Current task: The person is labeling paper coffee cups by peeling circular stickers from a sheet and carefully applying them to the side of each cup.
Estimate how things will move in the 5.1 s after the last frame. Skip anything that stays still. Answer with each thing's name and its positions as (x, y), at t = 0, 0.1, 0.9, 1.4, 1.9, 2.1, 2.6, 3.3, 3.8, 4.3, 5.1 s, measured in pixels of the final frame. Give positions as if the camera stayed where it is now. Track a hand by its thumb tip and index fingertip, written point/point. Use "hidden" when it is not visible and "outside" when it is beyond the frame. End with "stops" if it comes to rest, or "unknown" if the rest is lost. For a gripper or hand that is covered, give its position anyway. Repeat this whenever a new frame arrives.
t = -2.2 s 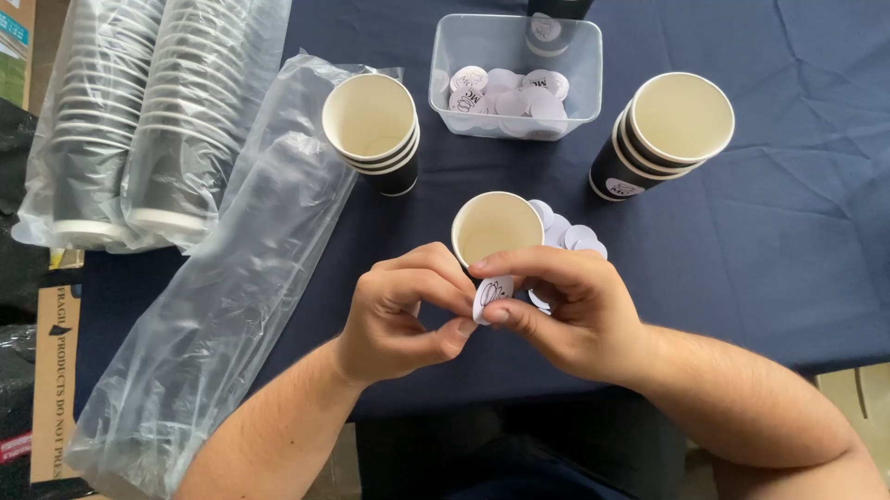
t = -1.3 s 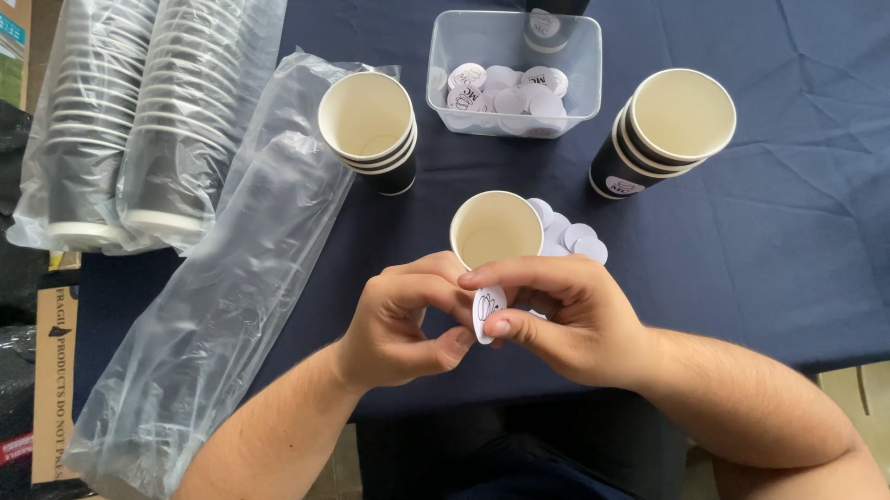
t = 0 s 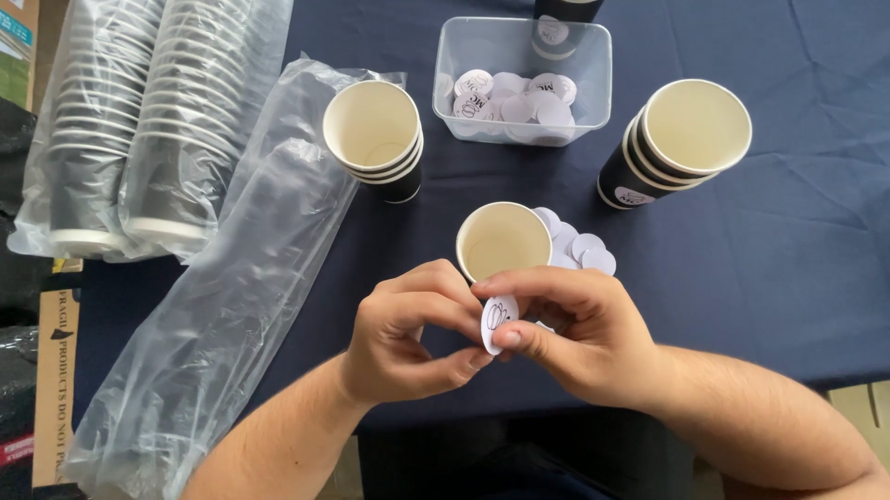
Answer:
round white logo sticker: (498, 322) (499, 322) (501, 309) (508, 306) (495, 347) (495, 340) stops
left hand: (495, 351)/(487, 338) (492, 346)/(485, 331) (488, 333)/(482, 328) (481, 325)/(478, 319) (478, 339)/(468, 337) (477, 331)/(467, 328) (480, 337)/(469, 331) (477, 324)/(470, 318) stops
right hand: (493, 334)/(478, 288) (501, 337)/(483, 291) (502, 327)/(490, 280) (506, 322)/(514, 293) (506, 356)/(508, 357) (504, 351)/(509, 349) (495, 352)/(512, 343) (500, 340)/(511, 335) (500, 347)/(511, 342) stops

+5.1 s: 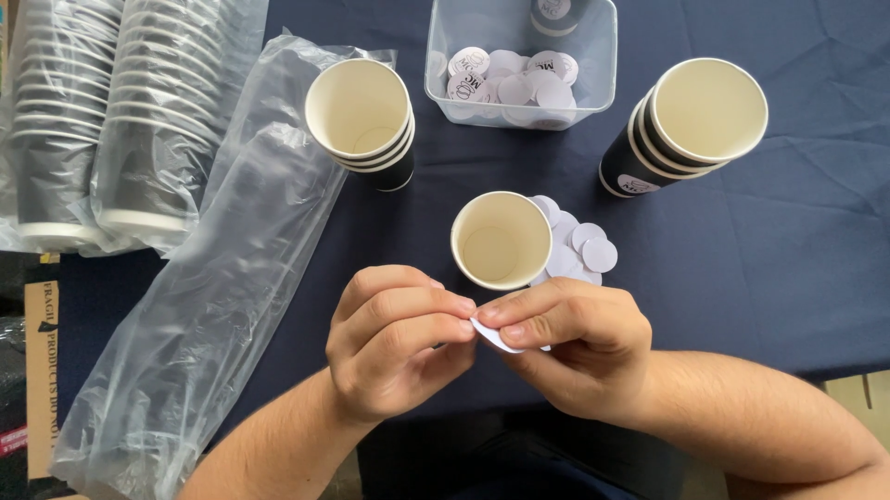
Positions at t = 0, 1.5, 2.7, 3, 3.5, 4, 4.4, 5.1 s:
round white logo sticker: (494, 336) (477, 346) (471, 354) (477, 366) (456, 343) (480, 340) (461, 295) (506, 306)
round white sticker backing: hidden hidden hidden hidden (442, 333) (490, 335) (588, 227) hidden
left hand: (476, 332)/(465, 325) (470, 328)/(459, 313) (471, 362)/(457, 332) (469, 355)/(456, 337) (444, 338)/(431, 325) (477, 332)/(458, 326) (445, 293)/(428, 288) (479, 316)/(474, 303)
right hand: (497, 345)/(509, 344) (486, 381)/(486, 344) (477, 402)/(490, 335) (552, 388)/(471, 346) (546, 320)/(556, 326) (516, 337)/(506, 332) (602, 211)/(581, 203) (532, 293)/(521, 291)

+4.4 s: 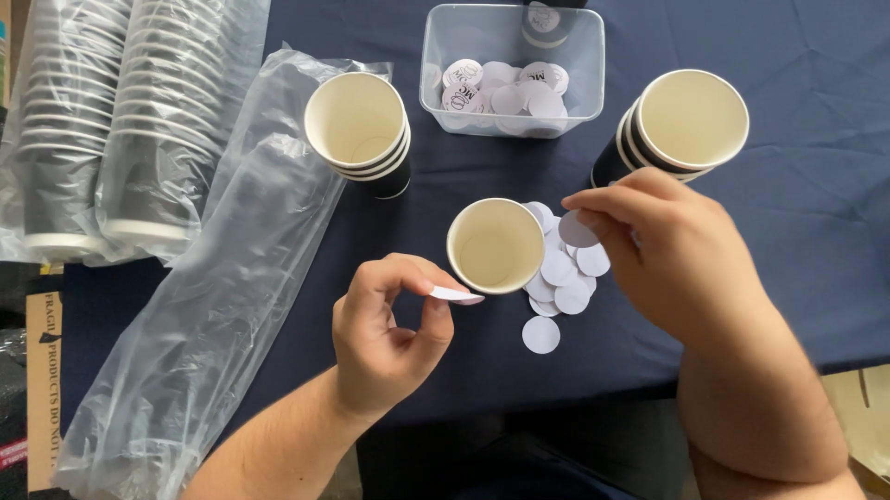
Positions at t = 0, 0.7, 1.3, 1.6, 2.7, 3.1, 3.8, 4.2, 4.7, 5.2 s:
black paper cup: (495, 249) (495, 249) (495, 249) (475, 247) (434, 230) (436, 230) (503, 239) (816, 63) (741, 70) (699, 114)
short stack of black paper cups: (359, 132) (359, 132) (359, 132) (359, 132) (359, 132) (359, 132) (359, 132) (359, 132) (359, 139) (429, 201)
round white logo sticker: (456, 296) (499, 306) (560, 252) (554, 244) (476, 269) (479, 268) (649, 172) (753, 113) (675, 134) hidden
round white sticker backing: (578, 229) hidden hidden hidden hidden hidden hidden (546, 244) stops
left hand: (441, 294)/(424, 289) (473, 316)/(469, 304) (509, 302)/(445, 193) (494, 295)/(461, 219) (440, 272)/(450, 200) (480, 280)/(481, 240) (493, 325)/(474, 220) (394, 232)/(290, 177) (407, 187)/(291, 126) (457, 265)/(386, 178)
right hand: (592, 213)/(572, 206) (524, 293)/(514, 290) (586, 234)/(570, 233) (576, 249)/(575, 215) (501, 274)/(549, 290) (498, 280)/(556, 294) (519, 304)/(559, 178) (799, 100)/(860, 42) (698, 127)/(860, 26) (588, 249)/(644, 207)

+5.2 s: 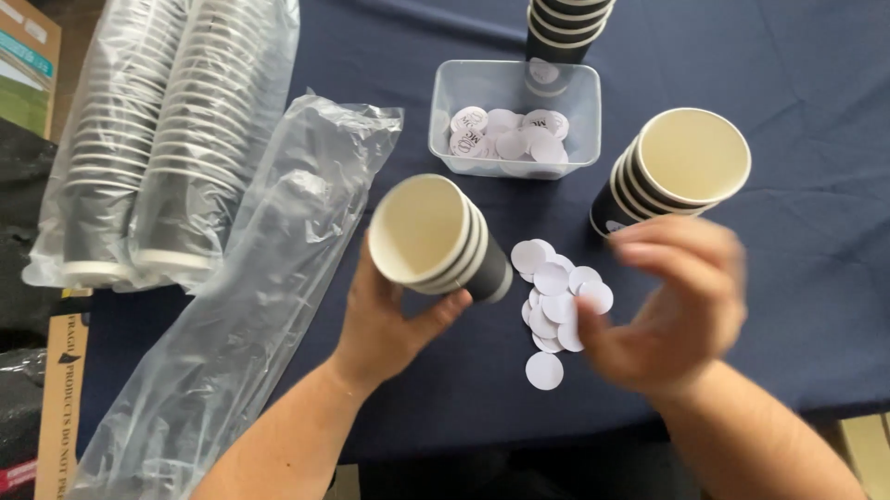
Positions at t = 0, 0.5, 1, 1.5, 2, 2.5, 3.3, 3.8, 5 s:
short stack of black paper cups: (437, 240) (461, 285) (357, 220) (380, 205) stops
black paper cup: hidden (501, 306) (500, 276) (492, 285) (478, 287) (477, 287) (473, 283) (477, 275) (472, 272)
round white logo sticker: hidden hidden hidden hidden hidden hidden hidden (474, 87) (472, 300)
left hand: (461, 301)/(397, 218) (471, 338)/(446, 242) (386, 248)/(313, 200) (393, 261)/(295, 204) (486, 333)/(440, 238) (500, 333)/(455, 249) (496, 328)/(451, 243) (495, 334)/(446, 236) (455, 319)/(457, 310)
right hand: (582, 292)/(633, 255) (476, 344)/(484, 241) (485, 304)/(527, 227) (476, 336)/(515, 239) (482, 361)/(504, 229) (484, 182)/(485, 166) (458, 157)/(470, 128) (480, 95)/(472, 92) (471, 302)/(466, 272)

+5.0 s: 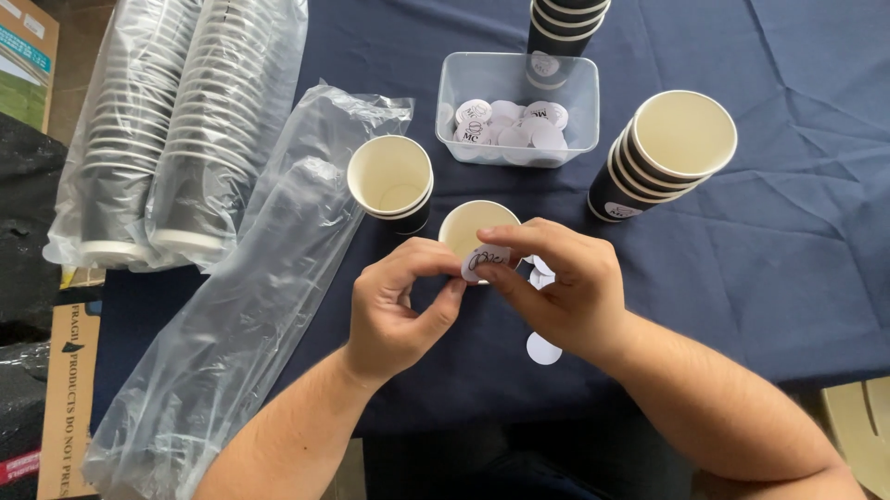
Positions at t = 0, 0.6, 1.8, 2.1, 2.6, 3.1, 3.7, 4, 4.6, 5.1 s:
round white logo sticker: (484, 261) (482, 268) (490, 276) (492, 275) (494, 277) (501, 289) (486, 346) (484, 357) (480, 379) (477, 383)
left hand: (468, 279)/(470, 271) (470, 284)/(470, 278) (480, 291)/(477, 286) (481, 293)/(480, 288) (479, 291)/(476, 289) (471, 291)/(471, 289) (455, 319)/(461, 325) (453, 330)/(465, 335) (445, 359)/(467, 362) (447, 363)/(465, 367)
right hand: (482, 265)/(478, 234) (482, 271)/(478, 239) (493, 281)/(492, 249) (489, 281)/(491, 248) (489, 283)/(494, 253) (489, 287)/(501, 281) (492, 363)/(507, 360) (492, 367)/(509, 374) (489, 386)/(513, 399) (483, 390)/(511, 401)

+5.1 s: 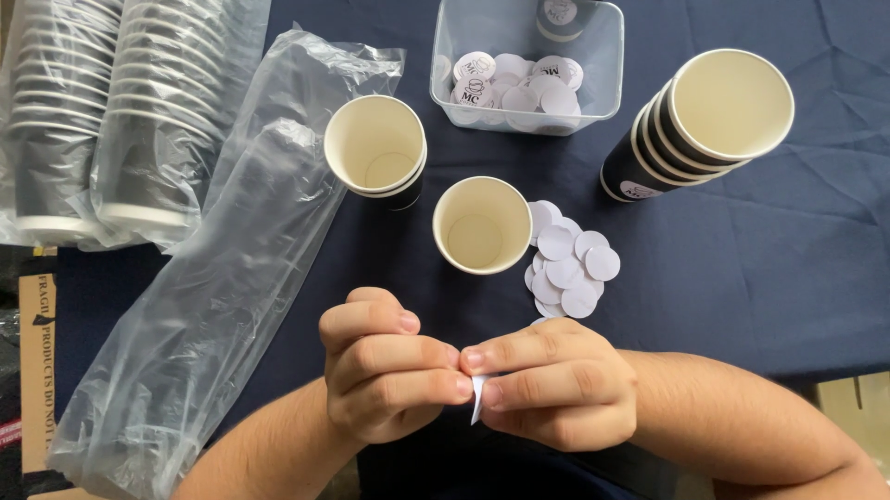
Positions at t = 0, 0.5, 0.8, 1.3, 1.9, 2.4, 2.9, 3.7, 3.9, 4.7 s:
round white logo sticker: (477, 399) (481, 391) (515, 336) (503, 298) stops
left hand: (443, 382)/(464, 383) (448, 375)/(469, 377) (461, 339)/(460, 326) (477, 314)/(476, 317) (476, 316)/(479, 319) (481, 319)/(481, 322) stops
right hand: (483, 403)/(515, 416) (484, 398)/(516, 416) (514, 340)/(529, 321) (501, 314)/(517, 280) (500, 317)/(510, 290) stops

